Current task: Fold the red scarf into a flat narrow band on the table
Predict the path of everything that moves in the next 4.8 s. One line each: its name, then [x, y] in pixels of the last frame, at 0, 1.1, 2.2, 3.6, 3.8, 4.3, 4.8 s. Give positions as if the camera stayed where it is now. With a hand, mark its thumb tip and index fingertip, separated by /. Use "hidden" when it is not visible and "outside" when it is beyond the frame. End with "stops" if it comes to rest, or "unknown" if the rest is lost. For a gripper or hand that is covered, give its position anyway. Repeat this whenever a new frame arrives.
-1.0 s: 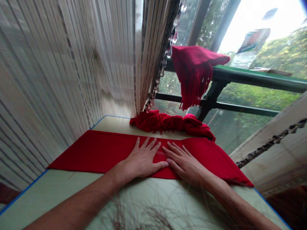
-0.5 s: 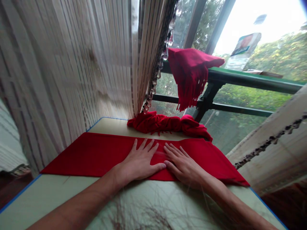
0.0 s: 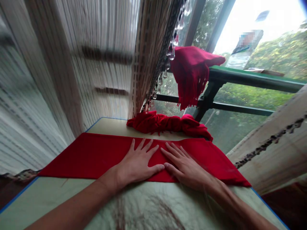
left hand: [165, 166]/[159, 146] [166, 170]/[153, 143] [166, 169]/[153, 143] [167, 169]/[154, 142] [166, 168]/[154, 142] [165, 168]/[154, 143] [151, 150]/[147, 139]
right hand: [163, 165]/[160, 149] [158, 153]/[158, 142] [159, 153]/[158, 141] [156, 154]/[154, 142] [155, 155]/[154, 142] [157, 154]/[156, 143] [158, 155]/[158, 142]

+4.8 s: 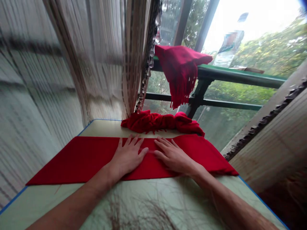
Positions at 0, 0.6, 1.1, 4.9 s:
long flat red scarf: [146, 158] [147, 159] [145, 160] [142, 180]
left hand: [146, 149]/[142, 138] [146, 151]/[141, 140] [113, 150]/[110, 139] unknown
right hand: [153, 153]/[153, 141] [153, 157]/[152, 144] [155, 159]/[152, 146] [189, 165]/[186, 151]

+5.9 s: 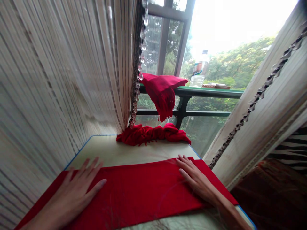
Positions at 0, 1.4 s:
left hand: [99, 184]/[101, 165] [86, 184]/[93, 168]

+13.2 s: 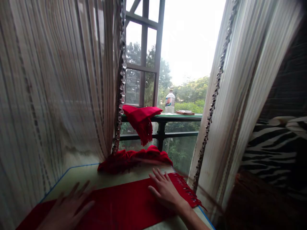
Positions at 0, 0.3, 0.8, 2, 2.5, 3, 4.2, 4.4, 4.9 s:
long flat red scarf: [120, 206] [125, 206] [125, 211] [121, 206] [121, 215] [124, 215] stops
left hand: [99, 202]/[102, 186] [127, 199]/[129, 184] [104, 205]/[106, 188] unknown
right hand: [148, 189]/[148, 174] [135, 200]/[134, 182] [170, 187]/[169, 176] [171, 184]/[171, 174] [174, 187]/[173, 176] [168, 178]/[168, 171] [160, 179]/[157, 172] stops

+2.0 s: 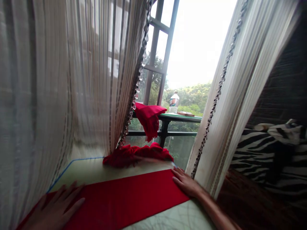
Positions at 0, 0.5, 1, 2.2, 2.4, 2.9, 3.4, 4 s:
long flat red scarf: [125, 199] [124, 208] [128, 207] [133, 205] [133, 205] [130, 206] [131, 204] [133, 201]
right hand: [173, 178]/[172, 169] [175, 181]/[173, 172] [169, 173]/[168, 167] [163, 173]/[159, 168] [164, 174]/[160, 168] [164, 174]/[161, 168] [164, 172]/[161, 168] [168, 173]/[167, 171]

